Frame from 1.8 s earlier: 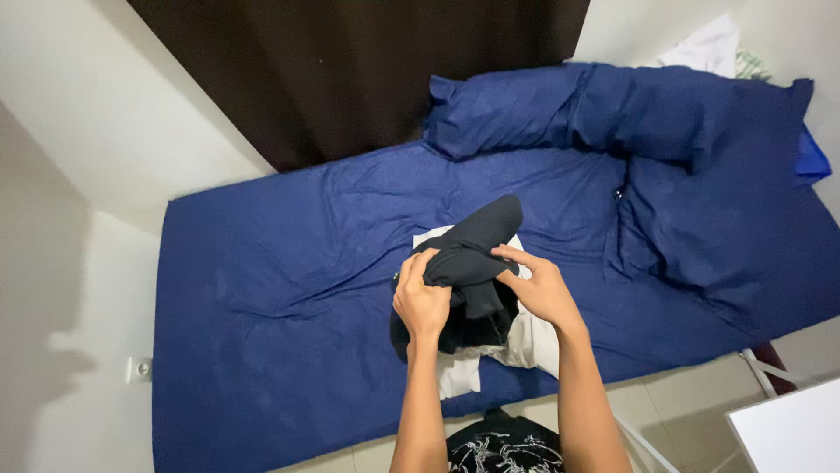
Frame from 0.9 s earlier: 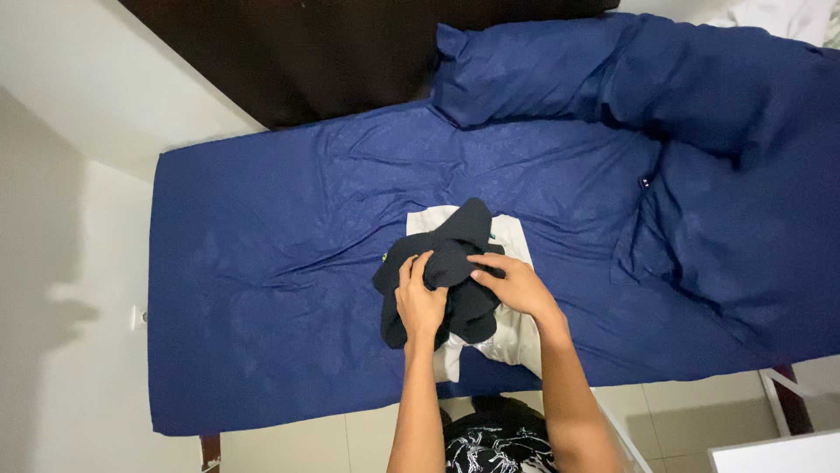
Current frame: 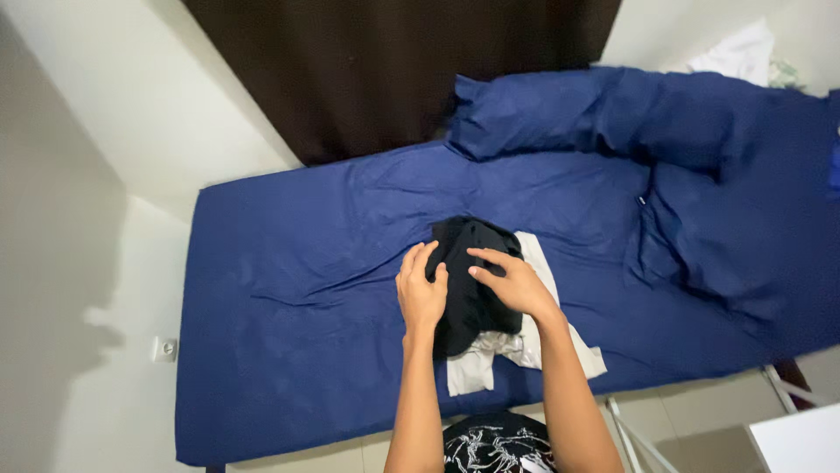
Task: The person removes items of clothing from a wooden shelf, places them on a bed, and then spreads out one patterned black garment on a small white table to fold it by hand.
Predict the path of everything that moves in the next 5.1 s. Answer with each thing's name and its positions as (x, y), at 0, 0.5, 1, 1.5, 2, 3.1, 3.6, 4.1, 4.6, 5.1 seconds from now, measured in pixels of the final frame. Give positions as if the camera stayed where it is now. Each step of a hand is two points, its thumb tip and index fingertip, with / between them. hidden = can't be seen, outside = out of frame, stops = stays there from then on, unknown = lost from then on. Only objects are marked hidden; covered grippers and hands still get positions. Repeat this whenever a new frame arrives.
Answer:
left hand: (442, 265)/(433, 243) (347, 291)/(331, 270) (194, 351)/(162, 337) (65, 396)/outside outside outside outside outside outside outside
right hand: (473, 272)/(471, 252) (381, 295)/(375, 271) (231, 339)/(211, 311) (86, 375)/(43, 352) outside outside outside outside outside outside

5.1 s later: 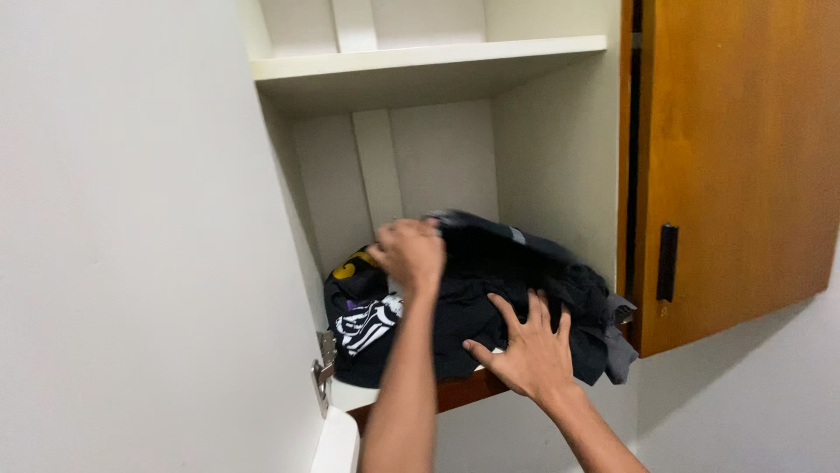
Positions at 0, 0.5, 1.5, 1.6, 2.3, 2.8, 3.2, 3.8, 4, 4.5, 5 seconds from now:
black shirt with white print: (459, 282) (469, 294) (467, 304) (463, 302) (485, 302) (503, 339) (555, 387) outside outside outside hidden
left hand: (432, 220)/(419, 229) (458, 261)/(434, 243) (432, 329)/(418, 288) (430, 324)/(417, 285) (467, 327)/(458, 300) (546, 379)/(484, 308) (534, 379)/(530, 354) outside outside outside outside
right hand: (468, 348)/(495, 298) (469, 343)/(511, 302) (507, 345)/(522, 287) (513, 343)/(528, 286) (505, 355)/(524, 287) (568, 340)/(566, 315) (621, 366)/(626, 331) outside outside outside unknown

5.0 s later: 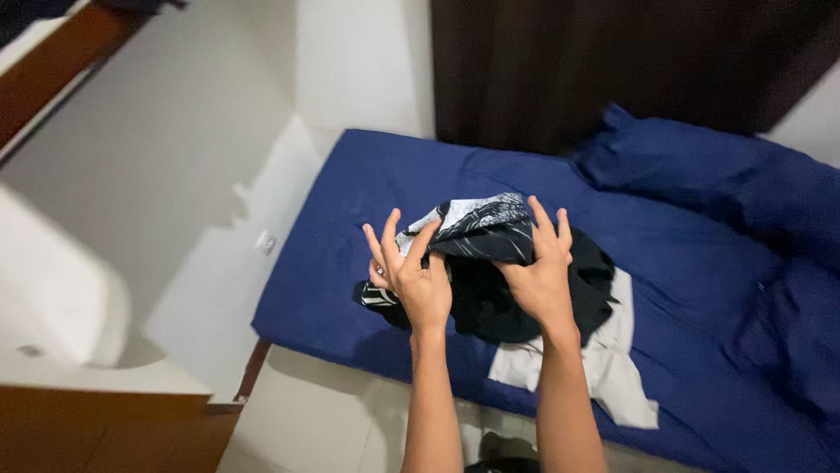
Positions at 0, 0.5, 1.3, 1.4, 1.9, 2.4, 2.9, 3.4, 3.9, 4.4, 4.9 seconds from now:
black shirt with white print: (472, 243) (564, 243) (548, 261) (546, 260) (541, 262) (541, 262) (541, 262) (541, 262) hidden hidden hidden
left hand: (439, 250)/(439, 224) (530, 249)/(532, 227) (540, 281)/(534, 264) (541, 280)/(534, 261) (505, 250)/(491, 223) (382, 234)/(356, 207) (315, 213)/(284, 192) (267, 149)/(234, 127) (82, 74)/(27, 41) outside outside
right hand: (494, 261)/(503, 227) (578, 261)/(589, 235) (564, 285)/(575, 271) (561, 285)/(579, 270) (524, 250)/(539, 220) (401, 230)/(404, 193) (334, 216)/(327, 177) (289, 168)/(277, 128) (167, 96)/(131, 36) (26, 28)/outside (28, 39)/outside

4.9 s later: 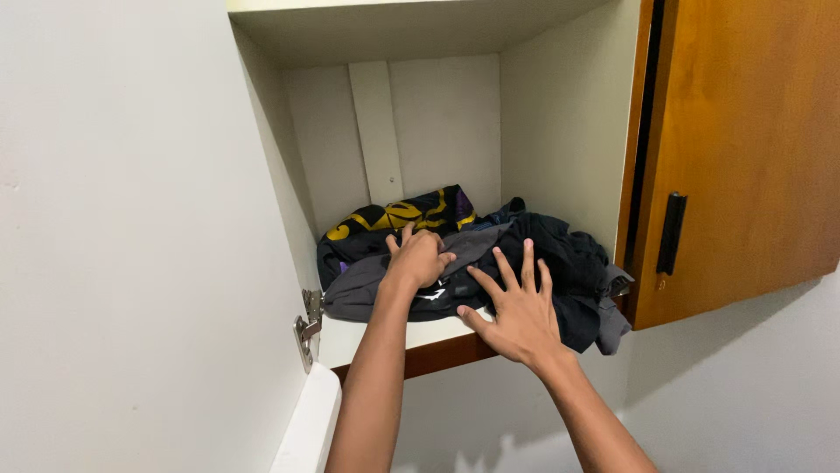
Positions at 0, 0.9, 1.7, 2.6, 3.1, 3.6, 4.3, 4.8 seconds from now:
dark gray garment: (407, 263) (427, 215) (454, 234) (445, 249) (405, 259) (421, 212) (390, 252) (389, 256)
left hand: (453, 260)/(442, 254) (431, 191)/(425, 190) (457, 206)/(439, 162) (426, 251)/(454, 228) (473, 250)/(449, 236) (388, 189)/(384, 190) (470, 250)/(454, 194) (452, 213)/(436, 213)
right hand: (461, 312)/(474, 270) (465, 298)/(475, 262) (462, 297)/(477, 261) (462, 302)/(476, 264) (466, 304)/(480, 264) (473, 296)/(486, 256) stops

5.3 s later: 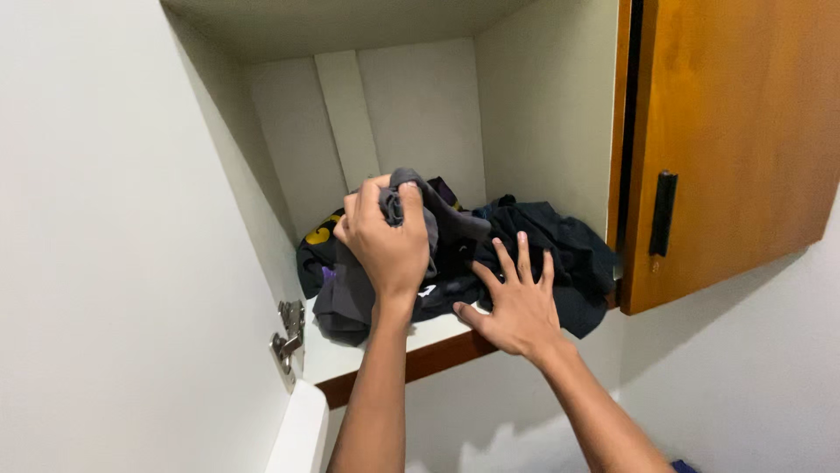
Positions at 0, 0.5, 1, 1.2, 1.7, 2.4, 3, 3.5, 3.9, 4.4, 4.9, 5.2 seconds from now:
dark gray garment: (407, 236) (362, 325) outside outside hidden hidden hidden hidden hidden hidden hidden hidden
left hand: (410, 189)/(400, 189) (427, 270)/(409, 259) (486, 386)/(466, 365) (529, 446)/(509, 422) outside unknown
right hand: (458, 309)/(474, 260) (481, 332)/(503, 277) (542, 378)/(538, 360) (640, 450)/(636, 432) outside unknown

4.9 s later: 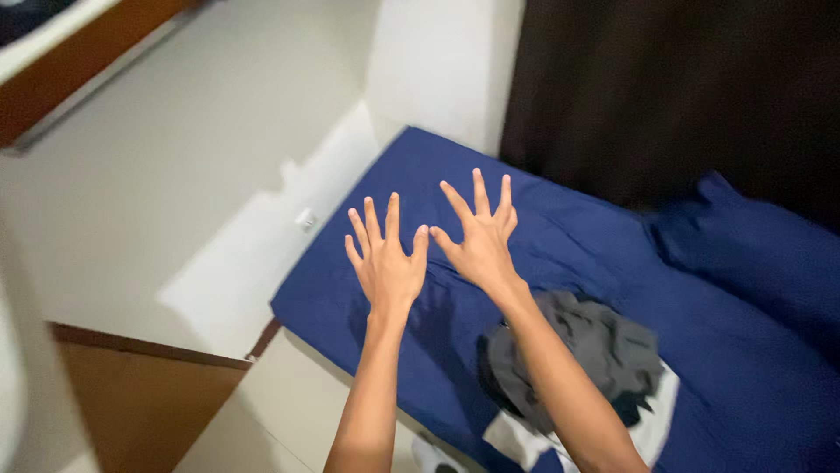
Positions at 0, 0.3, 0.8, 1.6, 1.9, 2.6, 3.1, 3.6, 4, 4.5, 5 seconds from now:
black shirt with yellow star: outside outside outside outside outside outside outside outside outside (103, 51) outside
left hand: (422, 232)/(391, 196) (344, 190)/(295, 151) (168, 121)/(80, 68) outside outside outside outside outside outside outside outside
right hand: (433, 234)/(444, 186) (353, 197)/(349, 142) (208, 109)/(168, 27) outside outside outside outside outside outside outside outside

